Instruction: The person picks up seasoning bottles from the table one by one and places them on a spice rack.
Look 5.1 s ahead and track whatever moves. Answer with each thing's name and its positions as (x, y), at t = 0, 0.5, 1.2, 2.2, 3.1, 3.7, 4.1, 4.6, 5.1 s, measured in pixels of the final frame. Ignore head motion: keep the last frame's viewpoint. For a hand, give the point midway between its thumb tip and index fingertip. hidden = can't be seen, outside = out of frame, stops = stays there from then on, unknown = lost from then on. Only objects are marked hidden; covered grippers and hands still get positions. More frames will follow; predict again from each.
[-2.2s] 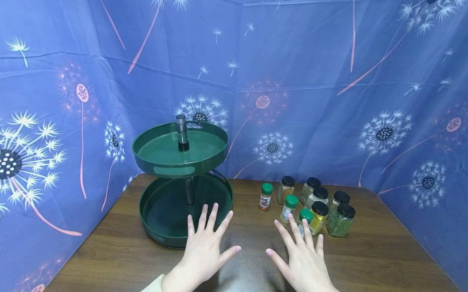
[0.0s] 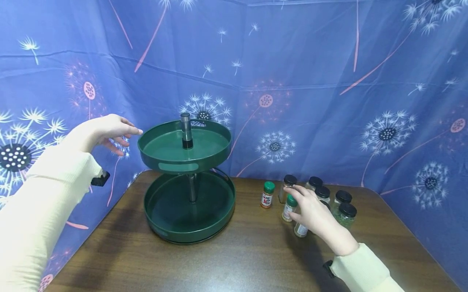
green-capped seasoning bottle with white label: (301, 229) (301, 229) (301, 229) (299, 224) (296, 222) (291, 221) (286, 224) stops
left hand: (141, 129) (148, 130) (154, 131) stops
right hand: (292, 203) (294, 212) (299, 220) (301, 225) (303, 229) (300, 228) (297, 232) (293, 234) (293, 233)

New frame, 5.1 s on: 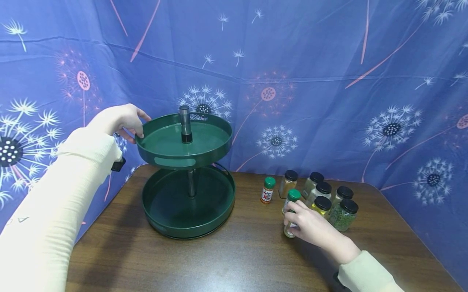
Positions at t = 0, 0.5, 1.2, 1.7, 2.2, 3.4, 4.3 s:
green-capped seasoning bottle with white label: (290, 227) (291, 214) (287, 184) (280, 165) (274, 150) (230, 120) (223, 127)
right hand: (294, 230) (295, 216) (290, 183) (283, 164) (275, 149) (231, 115) (222, 125)

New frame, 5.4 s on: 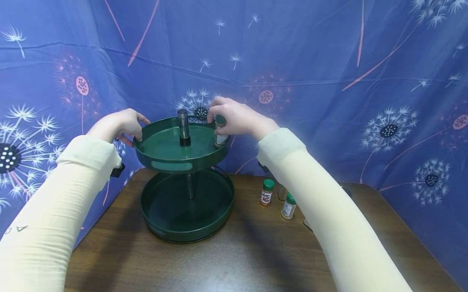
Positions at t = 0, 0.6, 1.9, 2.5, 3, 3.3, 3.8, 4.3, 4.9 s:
right hand: (217, 128) (226, 123) (261, 152) (274, 169) (281, 183) (284, 190) (285, 201) (284, 205) (282, 207)

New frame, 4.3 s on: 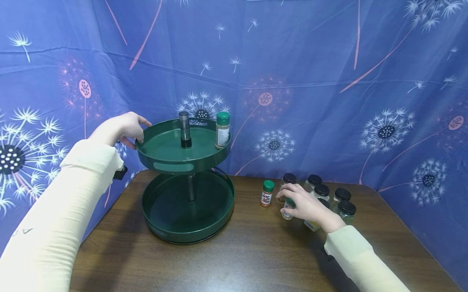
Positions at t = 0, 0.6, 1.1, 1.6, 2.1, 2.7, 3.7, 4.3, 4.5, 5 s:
green-capped seasoning bottle with white label: (289, 208) (289, 208) (288, 208) (287, 208) (287, 208) (287, 205) (285, 173) (273, 157) (268, 151) (254, 136)
right hand: (284, 206) (282, 207) (285, 211) (288, 213) (290, 213) (290, 209) (288, 175) (275, 156) (271, 151) (257, 134)

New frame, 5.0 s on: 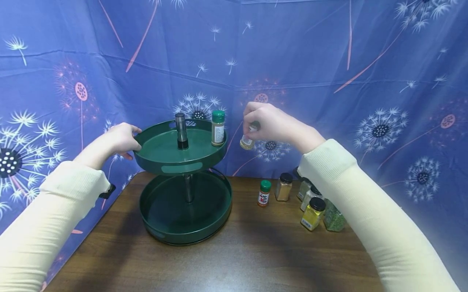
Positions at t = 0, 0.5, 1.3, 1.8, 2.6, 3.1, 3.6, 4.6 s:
green-capped seasoning bottle with white label: (249, 136) (236, 128) (221, 128) (218, 136) (214, 142) (214, 140) (217, 135) (217, 135)
right hand: (252, 135) (236, 125) (221, 125) (218, 133) (214, 141) (210, 136) (216, 124) (250, 133)

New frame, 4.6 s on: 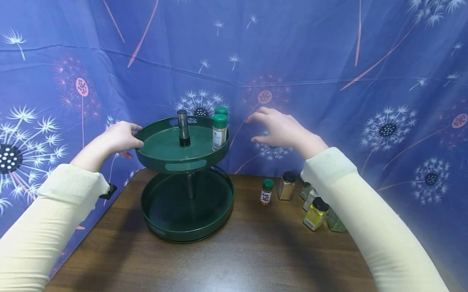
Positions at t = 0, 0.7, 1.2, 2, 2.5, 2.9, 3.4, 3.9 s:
right hand: (254, 132) (260, 151) (262, 160) (263, 183) (261, 189) (260, 193) (262, 195) (267, 195)

